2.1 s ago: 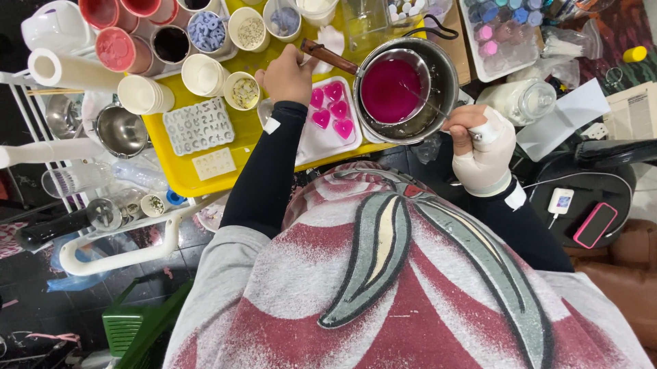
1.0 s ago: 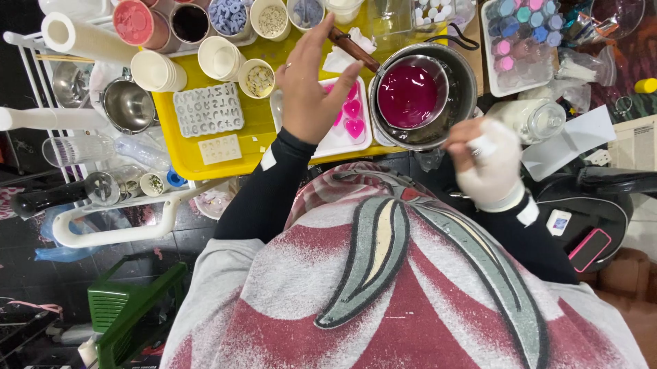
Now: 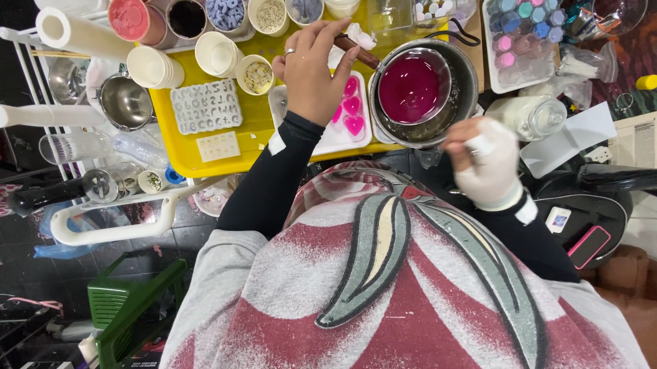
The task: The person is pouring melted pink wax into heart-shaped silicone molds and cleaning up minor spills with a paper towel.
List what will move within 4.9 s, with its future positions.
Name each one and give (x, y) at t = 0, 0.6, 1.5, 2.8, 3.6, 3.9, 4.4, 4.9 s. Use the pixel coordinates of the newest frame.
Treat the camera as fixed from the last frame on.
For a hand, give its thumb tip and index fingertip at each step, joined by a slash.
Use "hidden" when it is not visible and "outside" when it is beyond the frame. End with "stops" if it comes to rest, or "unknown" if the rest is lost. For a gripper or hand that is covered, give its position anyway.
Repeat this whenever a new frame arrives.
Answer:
thin metal stirring rod: (427, 125) (419, 119) (453, 108) (435, 101) (443, 94) stops
left hand: (355, 53)/(345, 21) (358, 55)/(329, 10) (351, 139)/(343, 121) (272, 136)/(264, 131) (274, 125)/(267, 113) (268, 96)/(256, 91) (278, 85)/(267, 72) (302, 138)/(298, 137)
right hand: (449, 134)/(452, 140) (433, 135)/(437, 137) (472, 122)/(471, 130) (448, 114)/(454, 123) (457, 107)/(458, 120) stops

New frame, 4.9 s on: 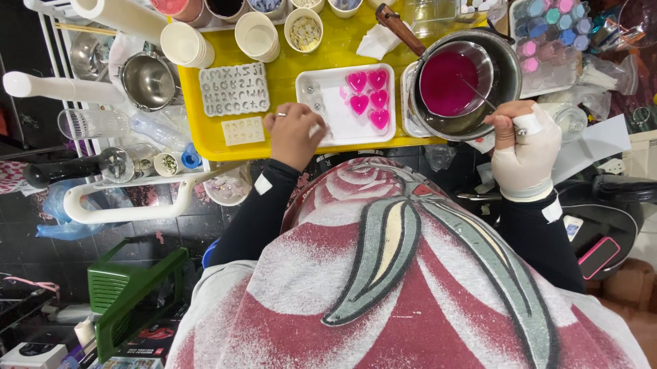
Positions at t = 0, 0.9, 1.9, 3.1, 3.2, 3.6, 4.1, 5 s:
thin metal stirring rod: (483, 98) (482, 99) (484, 99) (504, 101) (509, 96) (494, 93) (491, 84) (486, 78)
crumpled white paper towel: (379, 40) (379, 40) (379, 40) (380, 42) (370, 39) (328, 74) (336, 102) (347, 105)
clear heart-shaped mold: (327, 131) (338, 129) (346, 125) (353, 128) (353, 128) (353, 128) (353, 128) hidden
left hand: (326, 131)/(322, 129) (350, 146)/(345, 134) (344, 143)/(341, 120) (377, 42)/(373, 16) (365, 43)/(363, 18) (324, 79)/(310, 56) (337, 109)/(316, 88) (346, 111)/(321, 86)
right hand: (495, 111)/(494, 122) (492, 117)/(493, 126) (497, 115)/(498, 125) (530, 109)/(533, 113) (548, 98)/(554, 100) (538, 85)/(540, 92) (538, 83)/(536, 80) (544, 76)/(534, 61)

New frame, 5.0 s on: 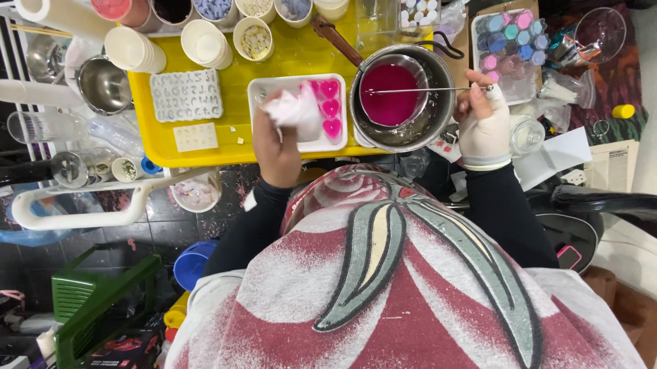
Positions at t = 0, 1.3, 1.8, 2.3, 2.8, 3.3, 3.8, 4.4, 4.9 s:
thin metal stirring rod: (429, 90) (423, 104) (423, 105) (429, 110) (420, 102) (424, 100) stops
crumpled white paper towel: (295, 111) (338, 70) (339, 68) (331, 70) (333, 62) (335, 62) (336, 58) stops
left hand: (295, 117)/(270, 92) (337, 33)/(329, 30) (343, 34)/(332, 17) (334, 37)/(320, 13) (330, 23)/(332, 14) (333, 23)/(333, 2) (336, 23)/(336, 7) stops
right hand: (477, 90)/(470, 76) (471, 119)/(464, 120) (453, 117)/(454, 109) (443, 119)/(453, 103) (449, 119)/(458, 113) (447, 120)/(455, 113) (446, 114)/(454, 104) stops

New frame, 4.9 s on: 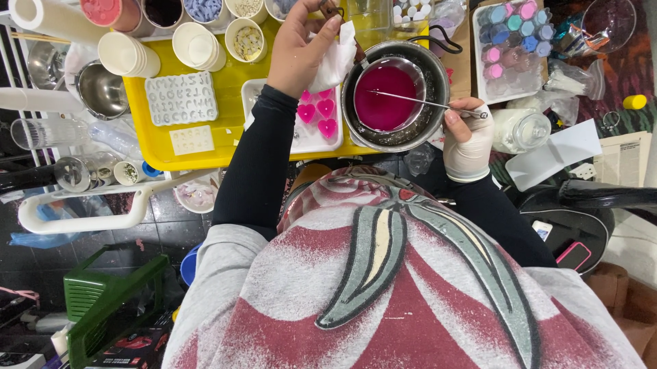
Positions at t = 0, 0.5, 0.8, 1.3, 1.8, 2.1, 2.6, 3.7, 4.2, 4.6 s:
thin metal stirring rod: (427, 103) (421, 90) (427, 78) (422, 76) (421, 80) (483, 121) stops
small steel saucepan with wooden handle: (389, 94) (386, 88) (388, 90) (389, 91) (466, 118) stops
crumpled white paper towel: (336, 57) (333, 52) (334, 53) (336, 52) (311, 88) (317, 118) (372, 146) (381, 182) (364, 177) (363, 181)
left hand: (336, 27)/(333, 7) (329, 19)/outside (330, 20)/(329, 3) (335, 23)/(332, 1) (298, 56)/(289, 34) (300, 98)/(292, 78) (359, 150)/(355, 126) (316, 150)/(327, 126) (316, 156)/(326, 131) (315, 154)/(327, 132)
right hand: (450, 114)/(458, 104) (475, 88)/(469, 86) (478, 56)/(468, 60) (461, 52)/(456, 50) (458, 62)/(454, 46) (504, 108)/(513, 110) (360, 157)/(376, 133) (379, 182)/(387, 170) (362, 178)/(368, 165) (362, 182)/(367, 170)

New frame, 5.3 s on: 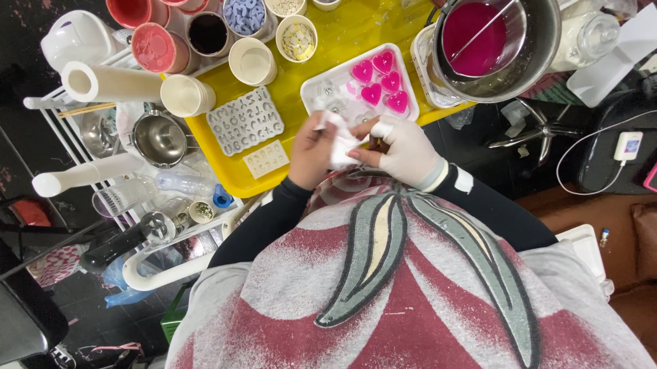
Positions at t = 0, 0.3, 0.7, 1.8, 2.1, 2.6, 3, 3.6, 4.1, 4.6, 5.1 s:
crumpled white paper towel: (340, 141) (307, 108) (331, 101) (290, 116) (294, 113) (330, 92) (334, 88) (334, 88) (337, 89) (335, 86) (334, 85)
left hand: (335, 127)/(343, 120) (303, 98)/(303, 86) (336, 115)/(329, 90) (293, 124)/(284, 118) (299, 125)/(288, 114) (334, 93)/(330, 84) (341, 97)/(334, 87) (344, 96)/(333, 88) (339, 94)/(338, 87) (345, 94)/(334, 85) (343, 88)/(332, 83)
right hand: (353, 153)/(360, 136) (377, 153)/(376, 136) (376, 158)/(375, 152) (373, 155)/(372, 150) (374, 153)/(374, 148) (383, 142)/(387, 135) (385, 129)/(389, 117) (384, 127)/(390, 119) stops

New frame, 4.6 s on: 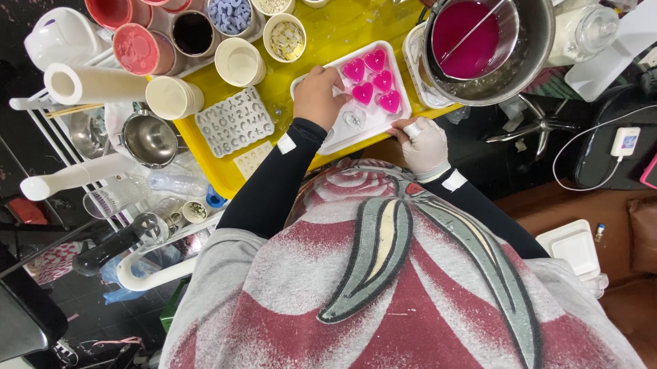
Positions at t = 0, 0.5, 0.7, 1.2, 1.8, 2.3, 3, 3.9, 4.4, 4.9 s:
crumpled white paper towel: (339, 91) (338, 90) (335, 90) (329, 89) (340, 87) (333, 84) (318, 121) (355, 155) (353, 150) (356, 147)
left hand: (349, 100)/(338, 90) (347, 94)/(336, 89) (344, 93)/(332, 88) (327, 84)/(325, 82) (343, 93)/(334, 86) (331, 83)/(328, 81) (328, 122)/(315, 112) (344, 147)/(337, 145) (334, 145)/(325, 144) (342, 153)/(314, 139)
right hand: (390, 132)/(394, 125) (391, 130)/(396, 124) (391, 131)/(396, 125) (391, 130)/(397, 125) (390, 131)/(396, 126) (391, 132)/(396, 126) (395, 136)/(401, 120) (376, 161)/(362, 132) (367, 156)/(382, 146) (367, 149)/(370, 130)

